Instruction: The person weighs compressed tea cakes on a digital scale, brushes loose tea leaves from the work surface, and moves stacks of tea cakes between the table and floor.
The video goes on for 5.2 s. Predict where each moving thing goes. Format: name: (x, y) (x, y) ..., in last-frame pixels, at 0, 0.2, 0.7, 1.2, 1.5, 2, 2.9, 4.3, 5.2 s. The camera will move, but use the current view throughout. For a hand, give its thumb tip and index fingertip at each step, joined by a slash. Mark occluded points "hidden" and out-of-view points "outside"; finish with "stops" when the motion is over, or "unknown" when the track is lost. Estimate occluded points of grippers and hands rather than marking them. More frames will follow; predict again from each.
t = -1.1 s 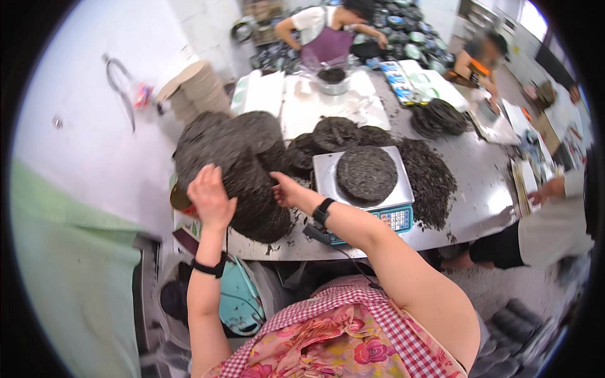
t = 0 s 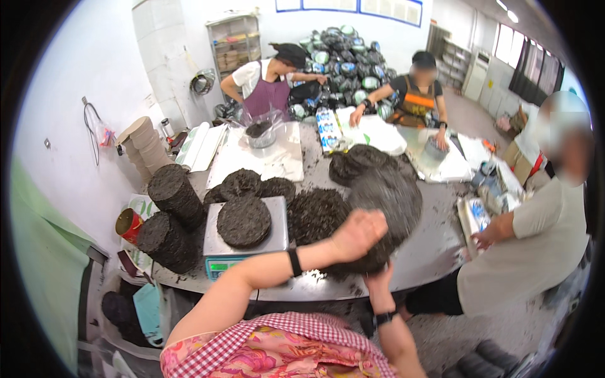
tall stack of dark tea cakes: (376, 219) (402, 264) (399, 240) (398, 245) (396, 243) (401, 246) (398, 247) (395, 250) (393, 252)
left hand: (370, 241)/(386, 225) (392, 274)/(408, 262) (360, 270)/(379, 259) (229, 252)/(230, 245) (226, 259)/(228, 253) (230, 254)/(232, 250) (244, 247)/(247, 245) stops
right hand: (387, 257)/(375, 245) (404, 297)/(396, 284) (393, 274)/(388, 273) (424, 255)/(425, 261) (425, 249)/(428, 256) (422, 251)/(433, 260) (418, 252)/(429, 256) (418, 252)/(427, 250) (414, 253)/(431, 258)

